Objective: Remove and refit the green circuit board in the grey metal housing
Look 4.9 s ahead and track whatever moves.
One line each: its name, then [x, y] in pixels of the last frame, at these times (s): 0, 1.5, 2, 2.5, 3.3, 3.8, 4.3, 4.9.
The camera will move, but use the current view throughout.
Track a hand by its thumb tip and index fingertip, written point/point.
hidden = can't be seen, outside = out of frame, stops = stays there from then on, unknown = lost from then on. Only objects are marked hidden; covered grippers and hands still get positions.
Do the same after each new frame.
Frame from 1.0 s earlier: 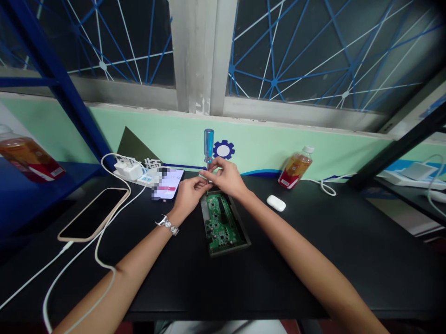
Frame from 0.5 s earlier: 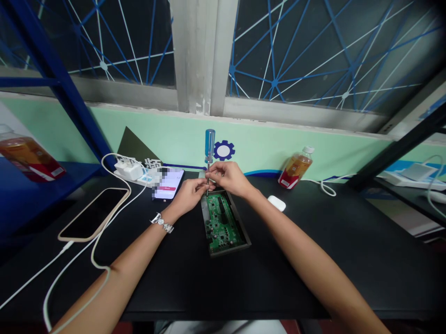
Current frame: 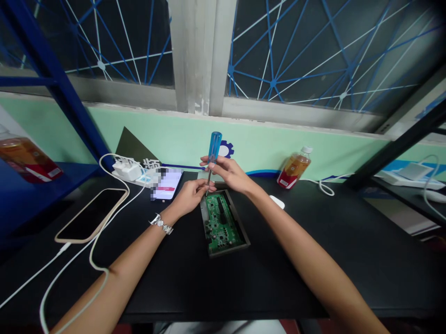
blue-handled screwdriver: [213, 159] [212, 160] [260, 142] [260, 150] [241, 160] [239, 161] [245, 157] [246, 156]
grey metal housing with green circuit board: [224, 223] [224, 223] [226, 230] [224, 236] [214, 219] stops
small screw: hidden hidden hidden [189, 200] hidden hidden [206, 183] [207, 182]
left hand: [211, 187]/[216, 187] [204, 192]/[203, 196] [216, 202]/[205, 198] [238, 221]/[232, 212] [187, 198]/[190, 200] [193, 194]/[194, 196] [204, 182]/[204, 186] [206, 184]/[206, 187]
right hand: [208, 166]/[202, 161] [204, 165]/[218, 172] [257, 132]/[257, 156] [260, 136]/[263, 158] [235, 155]/[243, 171] [236, 155]/[235, 168] [252, 143]/[242, 157] [253, 143]/[243, 156]

